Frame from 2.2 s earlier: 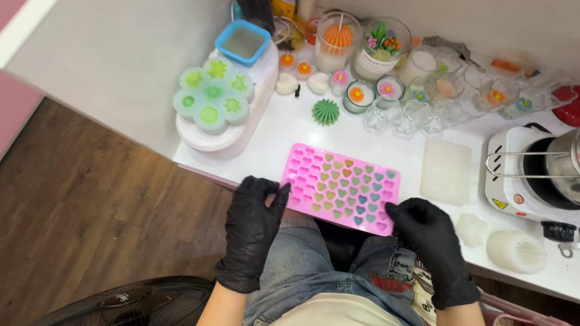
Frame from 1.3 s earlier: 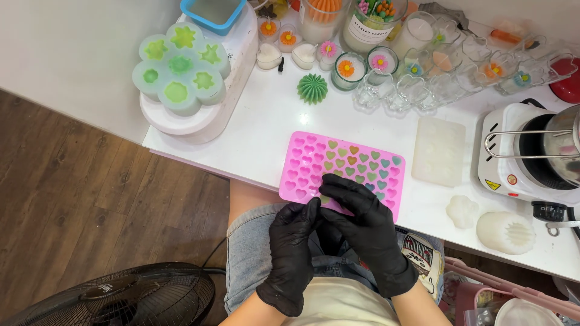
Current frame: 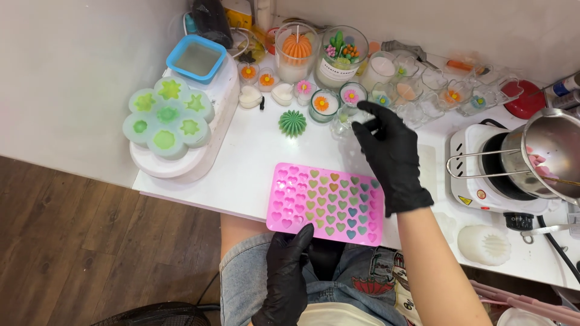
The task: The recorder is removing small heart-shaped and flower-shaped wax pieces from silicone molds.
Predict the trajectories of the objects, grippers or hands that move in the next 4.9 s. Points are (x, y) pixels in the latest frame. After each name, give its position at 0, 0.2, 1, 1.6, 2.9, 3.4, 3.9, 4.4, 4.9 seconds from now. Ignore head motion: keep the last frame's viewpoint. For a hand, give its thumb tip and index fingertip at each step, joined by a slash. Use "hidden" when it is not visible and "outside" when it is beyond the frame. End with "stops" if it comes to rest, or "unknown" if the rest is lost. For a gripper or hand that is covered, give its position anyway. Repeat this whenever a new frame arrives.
pink silicone heart mold: (326, 204) (322, 204) (328, 213) (326, 211) (323, 213) (321, 219) (330, 218) (311, 220) (317, 218)
small green wax heart: hidden hidden hidden hidden (334, 211) (370, 134) hidden hidden hidden
left hand: (307, 234)/(305, 218) (306, 232)/(296, 213) (317, 245)/(303, 223) (301, 236)/(300, 219) (308, 237)/(308, 222) (310, 239)/(292, 221) (302, 231)/(284, 217) (293, 232)/(291, 218) (297, 230)/(300, 217)
right hand: (353, 129)/(358, 105) (349, 160)/(348, 141) (331, 223)/(326, 206) (312, 245)/(311, 212) (337, 214)/(324, 205) (364, 141)/(371, 123) (366, 130)/(368, 111) (333, 206)/(329, 186) (311, 236)/(312, 203)

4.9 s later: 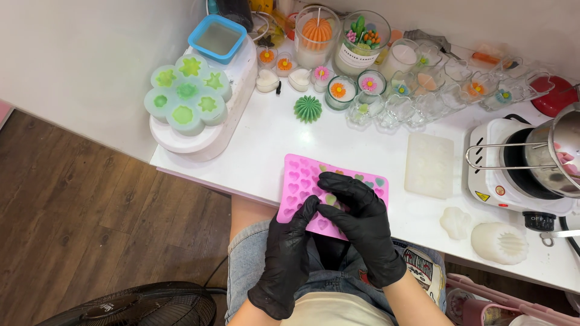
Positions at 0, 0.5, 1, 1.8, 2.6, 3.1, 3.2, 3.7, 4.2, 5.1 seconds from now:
pink silicone heart mold: (330, 196) (330, 197) (332, 197) (327, 193) (325, 194) (329, 194) (329, 194) (336, 193) (346, 199) (326, 197)
small green wax heart: (331, 198) (340, 186) hidden hidden hidden hidden hidden hidden hidden hidden
small green wax heart: hidden hidden hidden hidden hidden (336, 182) (339, 182) (368, 144) hidden hidden
left hand: (310, 205)/(314, 194) (311, 208)/(314, 192) (297, 191)/(283, 162) (315, 193)/(283, 138) (319, 194)/(305, 165) (324, 181)/(321, 163) (324, 181)/(322, 163) (327, 183)/(319, 161) (320, 182)/(307, 166) (325, 176)/(320, 160)
right hand: (323, 213)/(326, 181) (336, 193)/(328, 180) (376, 115)/(384, 79) (346, 180)/(344, 159) (342, 183)/(340, 165) (328, 205)/(334, 170) (329, 203)/(334, 169) (369, 152)/(363, 143) (373, 115)/(380, 87) (330, 189)/(338, 159)

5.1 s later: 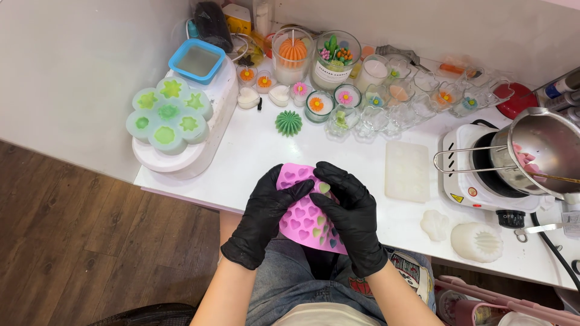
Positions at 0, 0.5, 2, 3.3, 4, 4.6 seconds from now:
pink silicone heart mold: (312, 208) (315, 214) (330, 211) (344, 214) (303, 206) (309, 210)
left hand: (309, 188)/(304, 172) (309, 191)/(304, 178) (307, 186)/(296, 177) (261, 190)/(277, 170) (304, 168)/(304, 159) (307, 173)/(305, 169)
right hand: (315, 200)/(321, 171) (325, 188)/(320, 172) (351, 127)/(355, 96) (388, 195)/(376, 193) (326, 191)/(323, 175) (311, 187)/(316, 167)

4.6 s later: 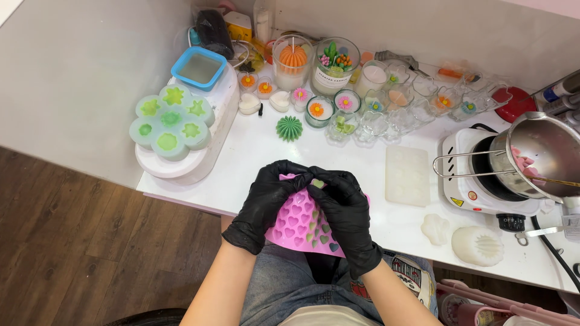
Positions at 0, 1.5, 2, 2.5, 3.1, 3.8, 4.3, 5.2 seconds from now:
pink silicone heart mold: (310, 216) (308, 220) (303, 226) (305, 225) (312, 219) (315, 218) (317, 210) (307, 210)
small green wax heart: hidden hidden (310, 202) (314, 197) (319, 190) (336, 163) hidden hidden
left hand: (308, 179)/(306, 175) (305, 187)/(302, 175) (310, 193)/(307, 186) (307, 188)/(311, 188) (306, 183)/(308, 179) (314, 180)/(314, 176) (311, 194)/(307, 173) (316, 265)/(317, 260)
right hand: (312, 193)/(317, 173) (333, 193)/(329, 175) (313, 212)/(320, 201) (307, 211)/(319, 188) (310, 198)/(319, 183) (334, 171)/(329, 164) (358, 143)/(359, 124) (350, 193)/(348, 177)

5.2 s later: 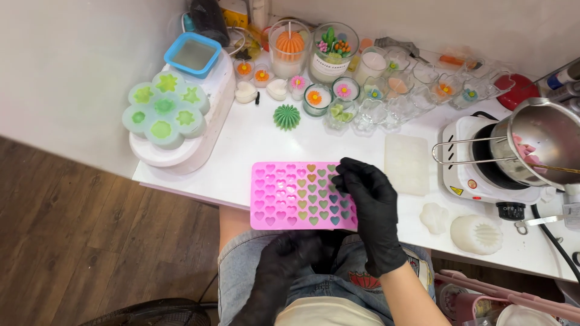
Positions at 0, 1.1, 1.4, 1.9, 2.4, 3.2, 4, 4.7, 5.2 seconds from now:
pink silicone heart mold: (305, 196) (307, 191) (304, 191) (301, 194) (306, 191) (298, 189) (304, 197) (296, 212) (306, 220)
small green wax heart: hidden hidden (314, 200) (357, 114) hidden hidden hidden hidden hidden
small green wax heart: hidden hidden hidden hidden hidden (309, 189) (317, 187) (350, 108) hidden
left hand: (315, 250)/(316, 246) (302, 220)/(305, 207) (297, 217)/(297, 206) (291, 211)/(286, 208) (292, 206)/(275, 202) (294, 205)/(284, 183) (307, 214)/(298, 200) (291, 221)/(276, 205) (299, 229)/(300, 216)
right hand: (349, 178)/(348, 162) (319, 202)/(311, 187) (317, 190)/(308, 179) (352, 124)/(357, 102) (332, 160)/(331, 139) (304, 202)/(306, 175) (319, 185)/(307, 183) (345, 120)/(345, 98) (330, 192)/(324, 172)

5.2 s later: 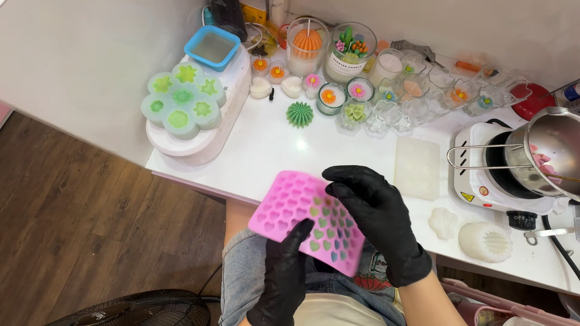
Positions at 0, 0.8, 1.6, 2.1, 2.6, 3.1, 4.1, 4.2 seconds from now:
pink silicone heart mold: (310, 221) (317, 190) (317, 182) (316, 184) (314, 183) (316, 185) (327, 184) (327, 184)
bunch of green wax hearts: hidden (342, 193) (350, 187) (355, 183) (358, 156) (357, 110) hidden hidden
left hand: (303, 230)/(304, 216) (320, 209)/(317, 189) (315, 187)/(313, 167) (321, 191)/(314, 174) (310, 187)/(305, 174) (305, 192)/(307, 177) (335, 193)/(326, 170) (337, 193)/(325, 172)
right hand: (337, 194)/(332, 174) (331, 203)/(337, 171) (357, 181)/(350, 165) (336, 187)/(337, 165) (369, 139)/(349, 140) (344, 108)/(346, 95) (340, 180)/(343, 143) (341, 180)/(344, 146)

